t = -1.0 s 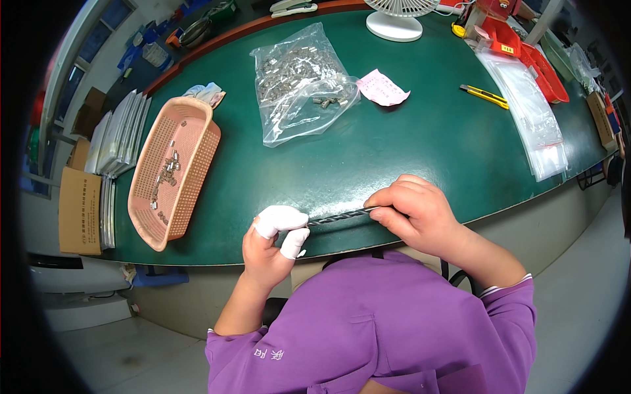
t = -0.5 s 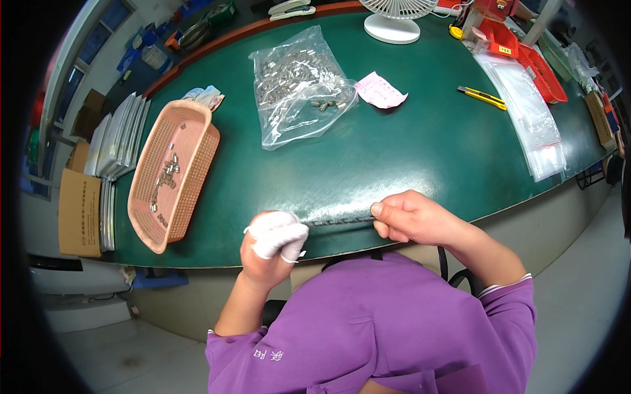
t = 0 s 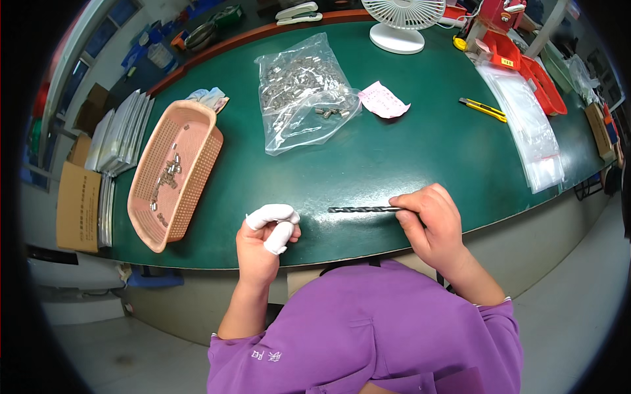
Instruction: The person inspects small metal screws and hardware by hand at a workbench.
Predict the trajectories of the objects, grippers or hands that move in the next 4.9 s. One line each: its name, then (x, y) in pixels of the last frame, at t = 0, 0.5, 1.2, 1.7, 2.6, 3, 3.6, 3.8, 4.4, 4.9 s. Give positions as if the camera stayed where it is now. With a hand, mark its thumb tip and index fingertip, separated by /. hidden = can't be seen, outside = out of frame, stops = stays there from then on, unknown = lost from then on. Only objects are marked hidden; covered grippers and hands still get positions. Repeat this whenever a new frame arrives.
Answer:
black twist drill bit: (367, 209) (355, 226) (354, 225) (350, 226) (346, 227) (344, 229) (344, 233) (342, 229) (343, 226) (344, 245)
left hand: (289, 226)/(286, 210) (309, 239)/(305, 218) (298, 234)/(302, 224) (299, 233)/(302, 224) (289, 225)/(296, 227) (296, 230)/(300, 229) (302, 242)/(301, 239) (300, 238)/(297, 232) (305, 240)/(302, 232) (309, 250)/(308, 246)
right hand: (401, 213)/(400, 205) (391, 228)/(389, 218) (392, 226)/(390, 215) (387, 228)/(384, 216) (384, 228)/(381, 214) (379, 231)/(375, 218) (375, 231)/(377, 234) (375, 232)/(378, 225) (373, 226)/(376, 226) (372, 234)/(377, 253)

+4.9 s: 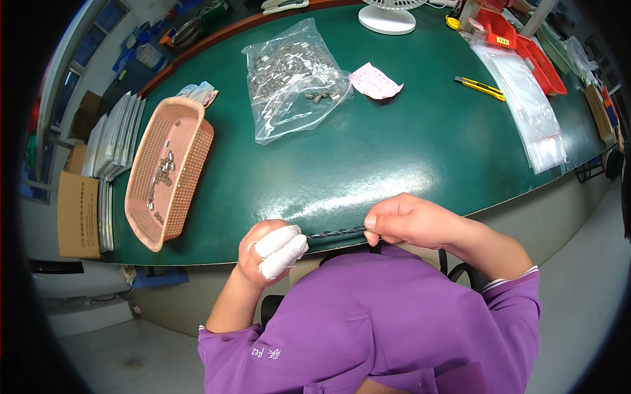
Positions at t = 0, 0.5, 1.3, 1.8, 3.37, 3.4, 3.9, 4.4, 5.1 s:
black twist drill bit: (340, 232) (338, 219) (333, 211) (335, 216) (333, 223) (331, 227) (383, 145) (393, 141) (389, 141)
left hand: (304, 240)/(303, 235) (296, 229)/(297, 223) (295, 222)/(293, 219) (297, 226)/(294, 223) (294, 228)/(294, 220) (292, 231)/(294, 223) (250, 202)/(261, 199) (259, 205)/(272, 206) (245, 201)/(240, 194)
right hand: (368, 220)/(374, 239) (369, 220)/(369, 217) (365, 210)/(367, 217) (366, 214)/(367, 213) (360, 213)/(372, 226) (358, 216)/(373, 236) (404, 162)/(408, 161) (417, 155)/(416, 149) (415, 156)/(413, 148)

